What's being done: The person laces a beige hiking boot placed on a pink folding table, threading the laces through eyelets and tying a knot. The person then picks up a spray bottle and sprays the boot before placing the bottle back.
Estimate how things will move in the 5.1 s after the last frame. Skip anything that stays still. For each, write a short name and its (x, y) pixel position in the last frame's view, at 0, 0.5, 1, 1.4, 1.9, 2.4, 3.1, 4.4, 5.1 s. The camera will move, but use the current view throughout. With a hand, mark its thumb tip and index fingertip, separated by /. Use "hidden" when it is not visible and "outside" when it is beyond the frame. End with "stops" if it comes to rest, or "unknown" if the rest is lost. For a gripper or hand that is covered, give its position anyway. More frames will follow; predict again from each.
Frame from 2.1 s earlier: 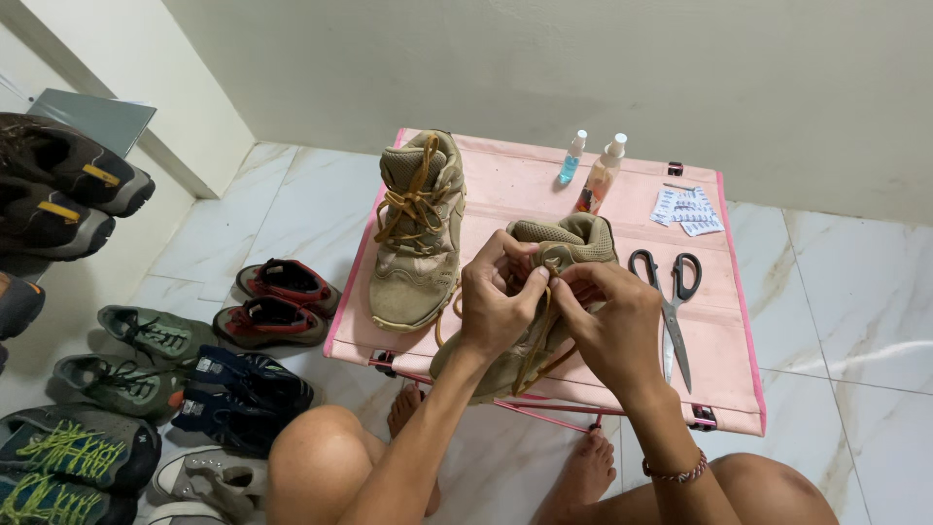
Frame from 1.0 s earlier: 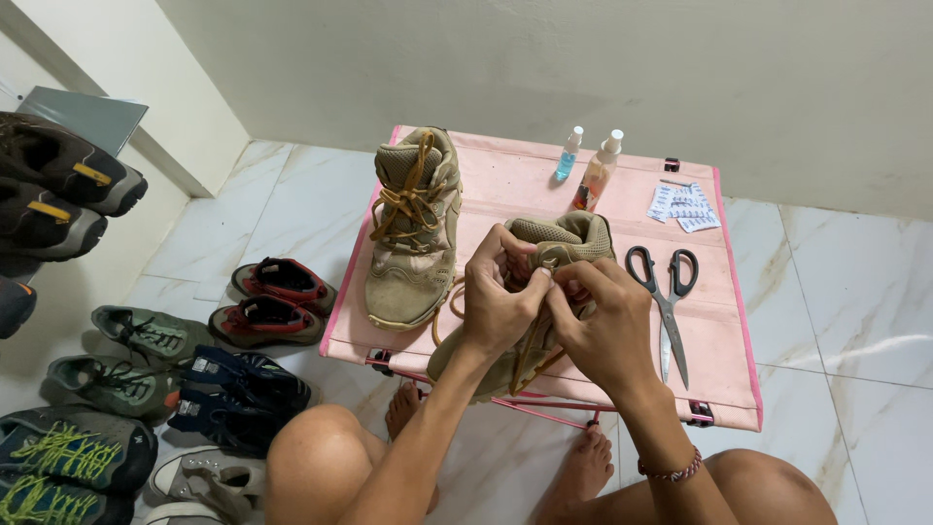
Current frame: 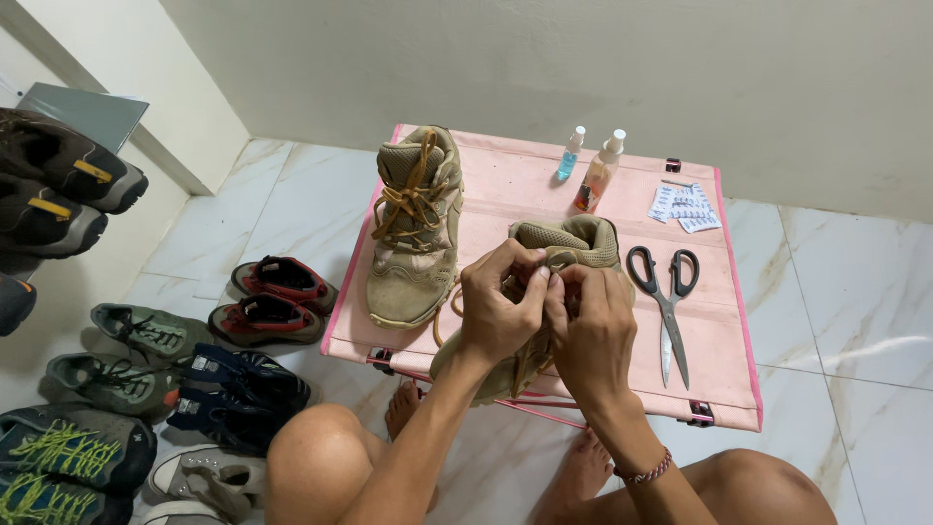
tan shoelace: (536, 338) (538, 318) (540, 312) (576, 323) (571, 325) (548, 326) (529, 329) stops
left hand: (540, 267)/(544, 263) (539, 265)/(541, 260) (541, 263)/(542, 251) (572, 275)/(591, 259) (565, 267)/(570, 265) (552, 261)/(552, 282) (552, 253)/(542, 280) (539, 246)/(542, 279) (538, 245)/(541, 279)
right hand: (559, 275)/(563, 277) (553, 287)/(561, 270) (591, 263)/(569, 277) (585, 263)/(574, 298) (570, 267)/(558, 274) (557, 275)/(553, 268) (545, 274)/(550, 263) (558, 277)/(560, 281) (553, 269)/(559, 279)

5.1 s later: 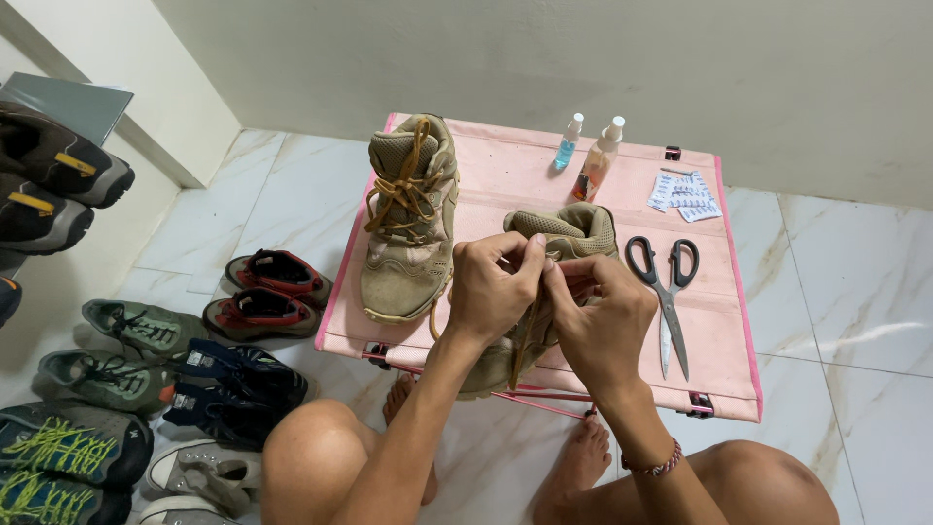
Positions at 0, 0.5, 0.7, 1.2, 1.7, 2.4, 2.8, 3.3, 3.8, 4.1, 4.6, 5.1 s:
left hand: (535, 236)/(539, 271) (535, 238)/(537, 273) (535, 238)/(537, 275) (537, 240)/(535, 277) (535, 238)/(537, 274) (537, 239)/(538, 273) (535, 240)/(539, 273) (536, 240)/(537, 272) (536, 240)/(535, 272) (534, 237)/(535, 271) (538, 242)/(535, 274) (543, 266)/(523, 270)
right hand: (550, 261)/(556, 270) (553, 262)/(554, 273) (552, 262)/(557, 271) (547, 259)/(556, 267) (555, 269)/(559, 272) (554, 270)/(557, 278) (555, 268)/(557, 275) (552, 267)/(553, 276) (551, 262)/(556, 270) (550, 259)/(559, 263) (555, 254)/(565, 255) (556, 248)/(567, 243)

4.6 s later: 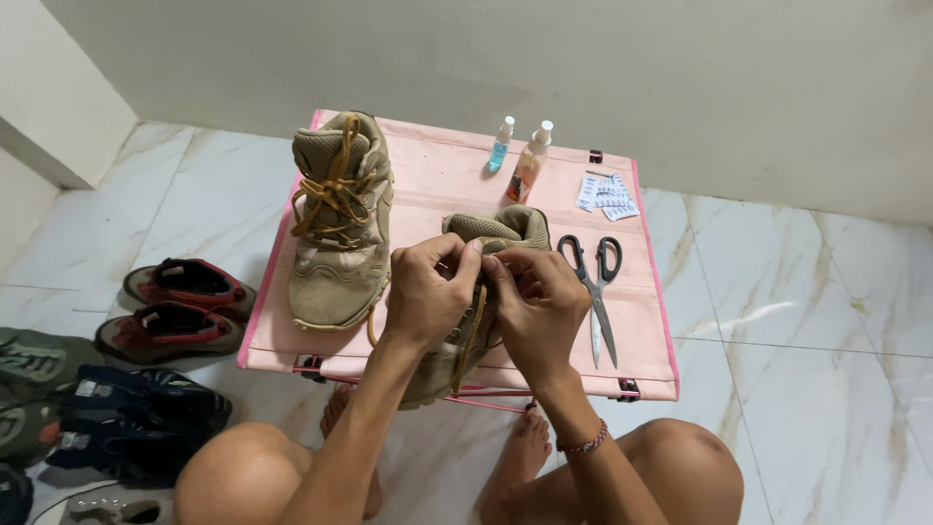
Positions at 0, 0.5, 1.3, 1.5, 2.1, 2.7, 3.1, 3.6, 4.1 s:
beige hiking boot: (469, 303) (469, 297) (466, 298) (466, 298) (465, 297) (464, 294) (465, 296) (466, 296) (469, 269)
tan shoelace: (477, 315) (466, 330) (462, 340) (462, 339) (459, 349) (496, 319) (500, 310) (503, 315) (504, 264)
left hand: (471, 243)/(470, 275) (477, 266)/(457, 271) (478, 263)/(462, 269) (477, 263)/(457, 272) (474, 257)/(456, 281) (481, 264)/(471, 269) (486, 263)/(475, 273) (488, 264)/(493, 264) (505, 256)/(501, 257)
right hand: (488, 254)/(498, 255) (489, 248)/(500, 243) (495, 246)/(502, 244) (495, 247)/(501, 245) (494, 247)/(499, 244) (497, 245)/(498, 241) (508, 246)/(505, 239) (501, 258)/(501, 227) (510, 257)/(514, 244)

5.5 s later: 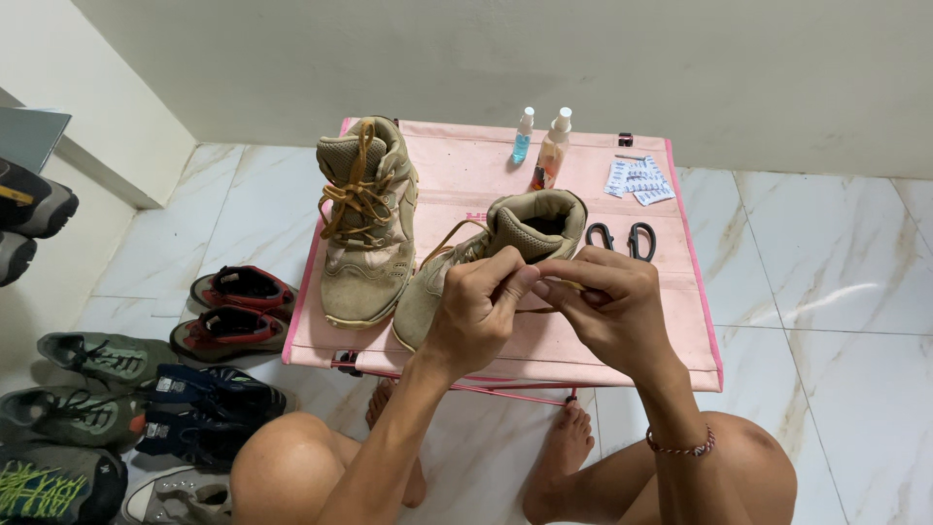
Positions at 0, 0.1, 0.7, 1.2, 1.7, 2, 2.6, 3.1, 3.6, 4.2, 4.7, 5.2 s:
beige hiking boot: (496, 270) (495, 270) (493, 271) (495, 270) (493, 270) (494, 270) (519, 294) (523, 294) (521, 294) (521, 293) (522, 294) (528, 296)
tan shoelace: (534, 306) (533, 306) (540, 313) (534, 310) (542, 309) (557, 303) (538, 305) (533, 294) (531, 293) (538, 297) (540, 299) (555, 289)
left hand: (534, 265)/(522, 296) (528, 263)/(523, 295) (538, 281)/(553, 285) (527, 277)/(525, 295) (527, 263)/(524, 289) (535, 272)/(535, 263) (512, 236)/(515, 249) (521, 239)/(524, 250) (520, 239)/(524, 251) (516, 239)/(520, 251) (521, 243)/(525, 254) (541, 255)/(542, 268)
right hand: (540, 282)/(534, 270) (539, 280)/(533, 271) (550, 282)/(545, 286) (530, 288)/(526, 282) (557, 262)/(553, 266) (587, 244)/(581, 250) (541, 255)/(539, 257) (547, 256)/(546, 260) (541, 256)/(543, 260) (536, 251)/(535, 251) (535, 247)/(538, 239) (593, 220)/(583, 223)

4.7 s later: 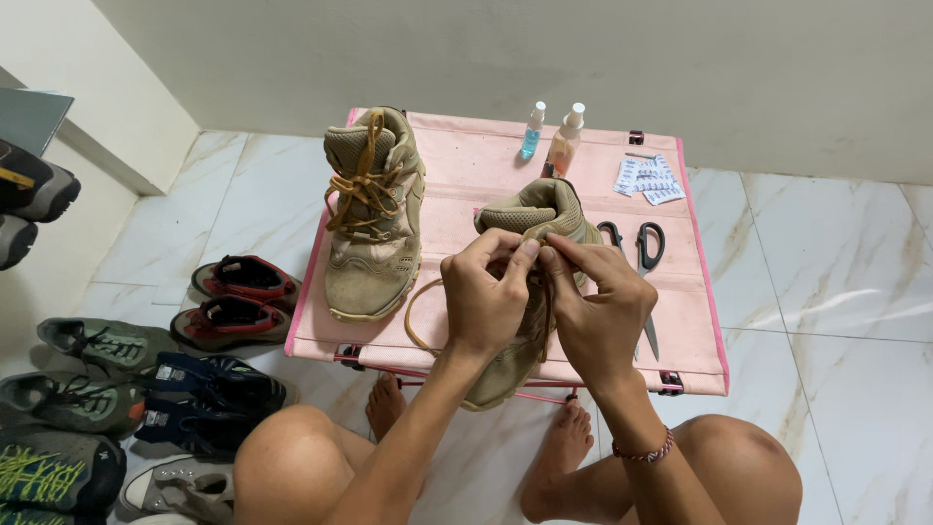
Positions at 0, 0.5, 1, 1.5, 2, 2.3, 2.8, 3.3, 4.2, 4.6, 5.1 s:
tan shoelace: (547, 298) (562, 288) (557, 280) (575, 234) (543, 265) (537, 272) (542, 274) (542, 275) (549, 243) (538, 250) (564, 223)
left hand: (529, 240)/(532, 252) (549, 253)/(550, 266) (541, 246)/(540, 262) (525, 239)/(523, 248) (507, 219)/(511, 234) (512, 227)/(514, 239) (519, 229)/(520, 244) (524, 235)/(530, 232) (512, 240)/(519, 229) (512, 249)/(522, 220) (505, 246)/(509, 215)
right hand: (544, 245)/(546, 236) (603, 218)/(592, 221) (610, 213)/(604, 217) (710, 173)/(703, 188) (566, 262)/(568, 254) (544, 296)/(538, 275) (547, 225)/(544, 242) (535, 229)/(540, 239) (580, 214)/(591, 200) (551, 219)/(543, 213) (628, 226)/(629, 215)

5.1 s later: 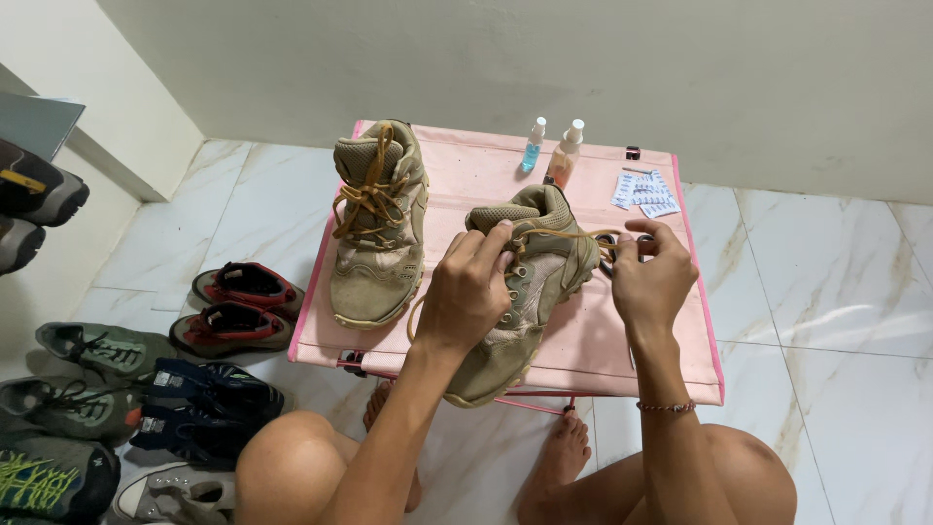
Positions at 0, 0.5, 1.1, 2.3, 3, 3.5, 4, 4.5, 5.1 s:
tan shoelace: (566, 235) (533, 250) (563, 256) (563, 257) (565, 260) (568, 260) (569, 260) (564, 254) (566, 250)
left hand: (508, 256)/(513, 226) (513, 255)/(521, 229) (519, 261)/(528, 235) (515, 254)/(488, 230) (505, 262)/(490, 242) (503, 262)/(493, 243) (537, 277)/(543, 275) (547, 286)/(543, 265) (543, 282)/(543, 269)
right hand: (627, 238)/(628, 228) (551, 236)/(542, 227) (589, 227)/(591, 225) (590, 230)/(553, 257) (569, 240)/(571, 232) (587, 226)/(586, 231) (576, 226)/(596, 220) (545, 260)/(575, 239) (562, 259)/(579, 248)

